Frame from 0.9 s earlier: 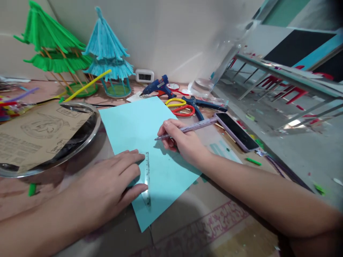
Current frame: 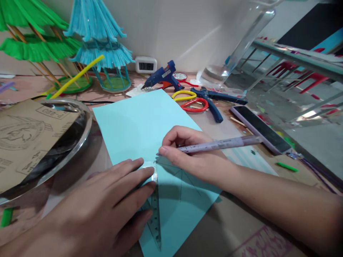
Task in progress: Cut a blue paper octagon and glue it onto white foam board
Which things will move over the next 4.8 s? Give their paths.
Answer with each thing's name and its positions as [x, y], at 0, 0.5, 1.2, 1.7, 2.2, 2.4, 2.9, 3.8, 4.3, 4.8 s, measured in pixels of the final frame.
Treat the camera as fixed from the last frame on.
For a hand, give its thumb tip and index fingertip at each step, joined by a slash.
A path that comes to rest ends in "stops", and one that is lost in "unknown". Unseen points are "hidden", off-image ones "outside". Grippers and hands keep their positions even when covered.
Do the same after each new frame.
clear triangle ruler: [152, 200] [149, 188] [152, 183] [152, 187] [150, 188] [152, 188] [150, 194] stops
purple pen: [208, 146] [200, 146] [199, 146] [197, 141] [197, 141] stops
left hand: [146, 206]/[157, 186] [152, 209]/[154, 181] [149, 190]/[155, 177] [154, 207]/[157, 182] [151, 204]/[156, 183] [150, 203]/[158, 183] [142, 203]/[155, 189] [140, 205]/[160, 191] [138, 200]/[157, 189] [139, 201]/[159, 189]
right hand: [157, 150]/[165, 152] [160, 145]/[165, 152] [162, 140]/[163, 156] [163, 134]/[163, 151] [164, 135]/[163, 152] [164, 136]/[163, 153] stops

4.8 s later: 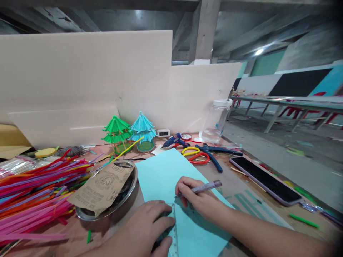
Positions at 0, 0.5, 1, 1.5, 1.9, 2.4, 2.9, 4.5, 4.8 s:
clear triangle ruler: [172, 231] [172, 233] [170, 233] [171, 235] [172, 234] [172, 235] [172, 236] [175, 238] [175, 239]
purple pen: [199, 189] [199, 190] [202, 182] [204, 185] [204, 185] [204, 185] [202, 190] [199, 189] [199, 189]
left hand: [164, 237]/[177, 225] [167, 240]/[176, 227] [168, 240]/[176, 224] [167, 237]/[175, 223] [166, 235]/[175, 223] [166, 235]/[175, 222] [165, 238]/[175, 225] [171, 248]/[175, 229] [169, 249]/[174, 229]
right hand: [177, 185]/[178, 197] [177, 184]/[178, 197] [180, 176]/[181, 190] [179, 179]/[180, 193] [179, 179]/[179, 193] [178, 180]/[179, 194] [174, 196]/[185, 197] [174, 193]/[185, 197] [174, 192]/[184, 197]

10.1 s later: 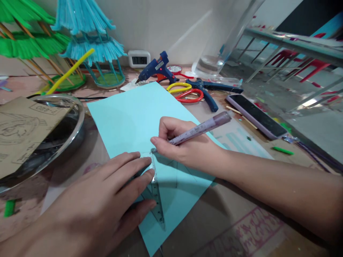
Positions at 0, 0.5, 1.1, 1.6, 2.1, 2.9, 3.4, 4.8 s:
purple pen: [191, 133] [191, 133] [191, 132] [191, 133] [191, 132] [191, 132] [193, 133] [195, 146]
right hand: [152, 141]/[168, 144] [151, 140]/[167, 144] [152, 139]/[168, 143] [151, 140]/[167, 144] [150, 140]/[167, 144] [151, 141]/[166, 144] [151, 139]/[168, 144] [151, 163]/[173, 162]

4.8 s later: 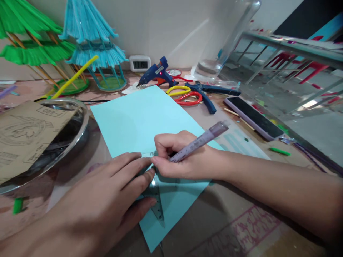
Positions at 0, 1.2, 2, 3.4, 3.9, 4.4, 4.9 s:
light blue paper sheet: [147, 140] [159, 143] [169, 124] [177, 132] stops
clear triangle ruler: [152, 186] [142, 190] [133, 164] [143, 175] stops
purple pen: [193, 146] [195, 118] [216, 130] [194, 137] [194, 128] [193, 125] [194, 125]
left hand: [150, 195]/[150, 178] [148, 198]/[146, 163] [134, 175]/[140, 156] [144, 186]/[149, 161] [142, 188]/[147, 158] stops
right hand: [152, 163]/[172, 162] [182, 110]/[193, 103] [201, 127]/[210, 121] [155, 141]/[155, 141] [158, 132]/[157, 136] stops

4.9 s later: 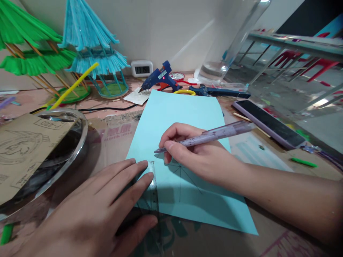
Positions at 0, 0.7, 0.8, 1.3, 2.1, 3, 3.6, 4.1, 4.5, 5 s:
purple pen: [205, 138] [203, 142] [202, 141] [202, 140] [200, 140] [200, 141] [199, 144] [198, 143] [197, 143] [201, 145]
left hand: [144, 211]/[150, 177] [148, 211]/[152, 176] [151, 214]/[153, 178] [152, 214]/[152, 179] [152, 213]/[153, 178] [149, 209]/[153, 179] [145, 204]/[155, 176] [150, 208]/[155, 177] stops
right hand: [163, 143]/[164, 149] [162, 150]/[165, 156] [162, 150]/[164, 155] [163, 150]/[164, 154] [162, 150]/[163, 155] [162, 151]/[163, 155] [162, 155]/[167, 160] [162, 155]/[165, 159] [161, 154]/[165, 159] [163, 159]/[167, 162]

